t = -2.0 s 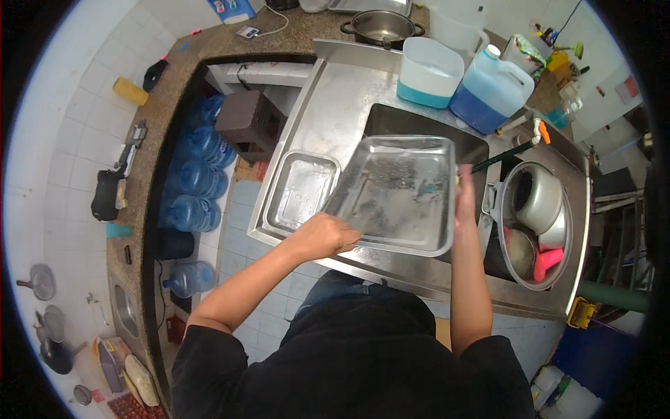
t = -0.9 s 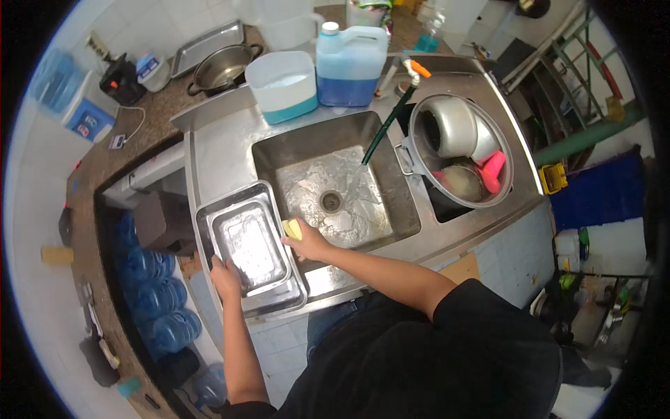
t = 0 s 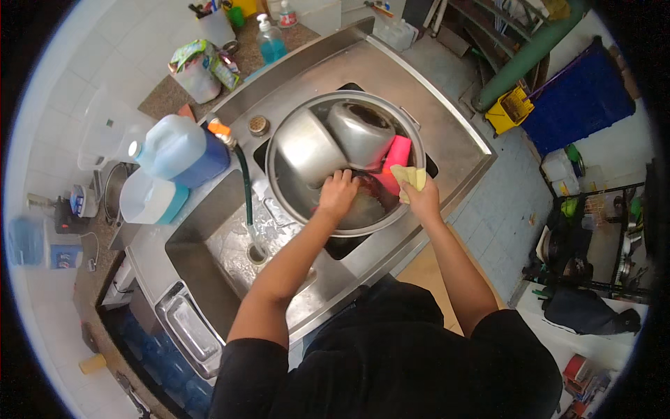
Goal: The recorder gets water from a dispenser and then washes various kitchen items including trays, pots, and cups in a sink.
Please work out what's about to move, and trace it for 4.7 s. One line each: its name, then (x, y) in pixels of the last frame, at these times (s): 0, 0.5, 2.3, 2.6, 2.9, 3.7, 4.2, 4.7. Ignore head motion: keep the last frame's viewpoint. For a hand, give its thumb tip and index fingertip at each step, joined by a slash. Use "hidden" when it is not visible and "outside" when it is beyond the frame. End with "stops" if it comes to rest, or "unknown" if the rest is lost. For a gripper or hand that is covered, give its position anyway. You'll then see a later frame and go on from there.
yellow sponge: (408, 180) (410, 183) hidden hidden (129, 190) (250, 255) (229, 275) (247, 283)
scorched metal pot: (361, 204) (363, 186) (269, 228) (249, 229) (270, 233) (267, 249) (267, 253) (263, 259)
left hand: (352, 188)/(352, 181) (354, 206)/(348, 208) (265, 243)/(265, 241) (250, 239)/(249, 236) (262, 254)/(262, 252) (266, 274)/(259, 265) (265, 278)/(266, 272) (261, 287)/(261, 277)
right hand: (403, 181)/(407, 174) (404, 187)/(405, 178) (168, 188)/(167, 182) (179, 193)/(182, 185) (129, 188)/(127, 180) (251, 256)/(250, 245) (227, 269)/(227, 259) (246, 282)/(242, 277)

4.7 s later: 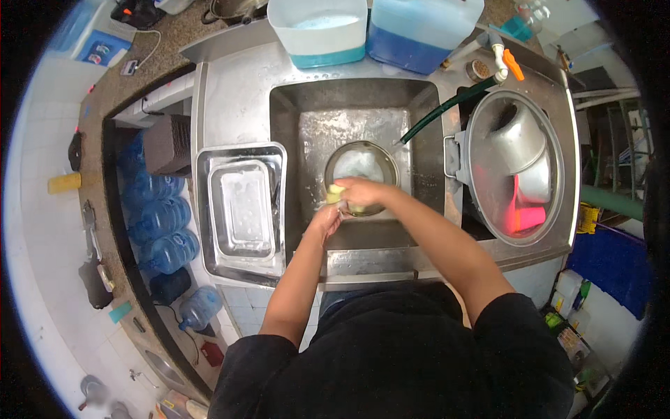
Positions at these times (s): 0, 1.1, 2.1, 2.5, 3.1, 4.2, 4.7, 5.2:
yellow sponge: (338, 195) (362, 186) (381, 162) (390, 166) (361, 169) (403, 141) (379, 189) (377, 177)
scorched metal pot: (361, 178) (360, 182) (366, 177) (373, 182) (378, 179) (374, 176) (373, 161) (361, 174)
left hand: (345, 207)/(345, 194) (347, 210)/(326, 179) (349, 208)/(329, 178) (353, 211)/(333, 176) (361, 207)/(343, 170) (352, 179)/(358, 176) (340, 166)/(354, 157) (304, 170)/(321, 167)
right hand: (340, 194)/(333, 184) (364, 193)/(368, 184) (390, 179)/(392, 174) (398, 177)/(397, 170) (366, 177)/(362, 173) (395, 141)/(396, 145) (381, 192)/(385, 182) (385, 175)/(375, 163)

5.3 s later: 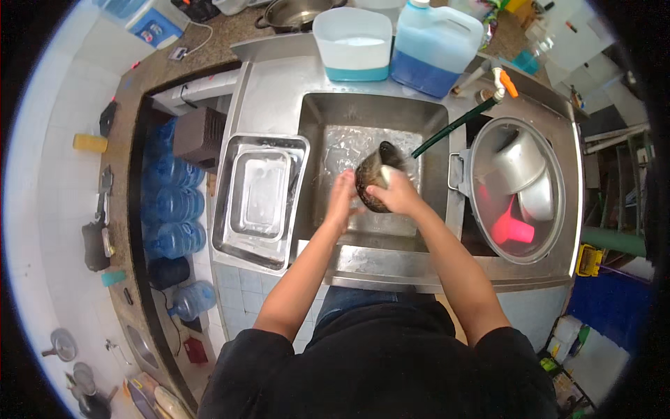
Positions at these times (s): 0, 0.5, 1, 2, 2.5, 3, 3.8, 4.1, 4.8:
yellow sponge: (385, 176) (358, 159) (361, 181) (436, 228) (377, 108) (383, 129) (388, 155) (404, 143) (417, 142)
scorched metal pot: (379, 178) (377, 180) (255, 181) (245, 180) stops
pink plastic rice paddle: (502, 225) (502, 225) (502, 225) (451, 193) (357, 145) (370, 160) (396, 138) (398, 166) (397, 167)
left hand: (345, 174)/(347, 171) (357, 210)/(342, 170) (241, 207)/(244, 199) (424, 182)/(439, 196) (363, 160)/(358, 158) (388, 171)/(380, 168) (402, 159)/(396, 152) (399, 178)/(401, 174) (387, 157)/(395, 187)
right hand: (370, 191)/(372, 180) (363, 164)/(366, 153) (357, 198)/(359, 171) (441, 227)/(435, 212) (386, 116)/(376, 93) (361, 69)/(355, 66) (398, 150)/(388, 139) (412, 145)/(413, 138) (420, 123)/(413, 132)

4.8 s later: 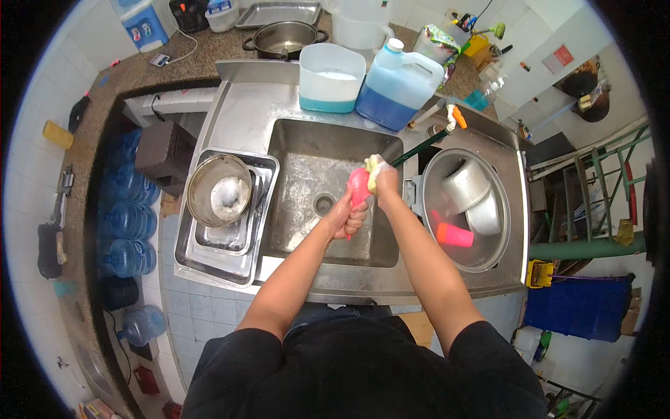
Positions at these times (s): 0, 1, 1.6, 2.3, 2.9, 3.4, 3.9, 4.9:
yellow sponge: (374, 171) (358, 176) (450, 219) (453, 215) (365, 203) (378, 242) (344, 206) (338, 204)
pink plastic rice paddle: (357, 191) (330, 192) (219, 203) stops
pink plastic ladle: (432, 214) (432, 214) (432, 214) (427, 194) (348, 200) (348, 202) (342, 209) (332, 219)
left hand: (348, 182)/(354, 209) (315, 188)/(327, 209) (394, 202)/(398, 198) (414, 196)/(409, 190) (349, 211)/(348, 208) (352, 204)/(353, 199) (341, 220)/(345, 217) (326, 228)/(330, 228)
right hand: (377, 154)/(371, 162) (354, 173)/(361, 165) (455, 212)/(458, 213) (463, 214)/(462, 206) (367, 205)/(368, 196) (380, 235)/(381, 231) (348, 201)/(350, 197) (338, 204)/(338, 202)

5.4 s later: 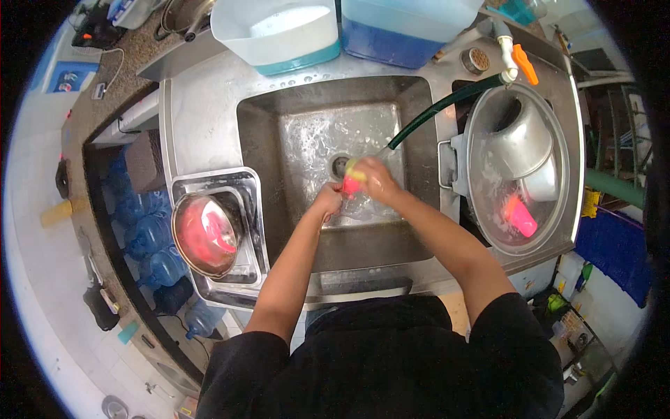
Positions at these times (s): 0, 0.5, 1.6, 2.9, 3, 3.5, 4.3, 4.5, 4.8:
yellow sponge: (356, 174) (357, 171) (351, 160) (303, 16) outside (390, 132) (354, 167) (381, 195) (507, 209)
pink plastic ladle: (350, 186) (350, 191) (352, 188) (382, 153) (374, 144) (384, 161) (343, 196) (202, 203) (202, 213)
left hand: (349, 196)/(353, 193) (352, 197)/(356, 195) (348, 175)/(352, 194) (385, 159)/(388, 153) (369, 151)/(378, 147) (383, 170)/(391, 165) (322, 190)/(340, 211) (208, 221)/(203, 211) (229, 202)/(210, 191)
right hand: (359, 180)/(353, 170) (358, 180)/(352, 177) (357, 157)/(361, 154) (312, 16)/(298, 13) outside (391, 127)/(396, 124) (360, 168)/(360, 150) (374, 193)/(387, 169) (506, 203)/(513, 203)

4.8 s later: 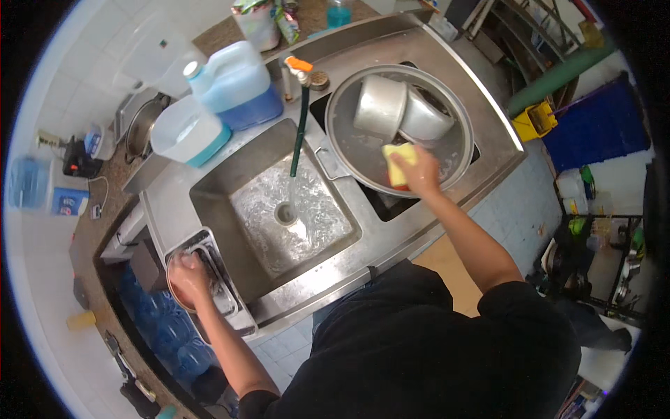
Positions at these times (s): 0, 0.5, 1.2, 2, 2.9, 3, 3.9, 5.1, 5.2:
yellow sponge: (399, 163) (414, 173) (442, 137) (295, 214) hidden hidden (277, 243) (350, 170) (331, 191)
pink plastic cup: (414, 170) (400, 180) (415, 127) (290, 223) (295, 214) (293, 210) (270, 211) (185, 274) (185, 274)
orange plastic cup: (399, 184) (396, 176) (391, 164) (371, 155) (371, 155) (371, 155) (371, 155) (326, 164) (310, 183)
left hand: (195, 252)/(183, 249) (398, 191)/(395, 174) (383, 181)/(379, 148) (305, 235)/(304, 215) (306, 223)/(301, 205) (307, 219)/(295, 204) (259, 213)/(279, 196) (339, 200)/(310, 173) (338, 197)/(317, 171)
right hand: (390, 159)/(404, 155) (408, 171)/(410, 164) (432, 135)/(435, 124) (305, 221)/(298, 222) (297, 223)/(301, 223) (294, 226)/(296, 223) (275, 235)/(276, 228) (345, 173)/(345, 160) (325, 190)/(326, 178)

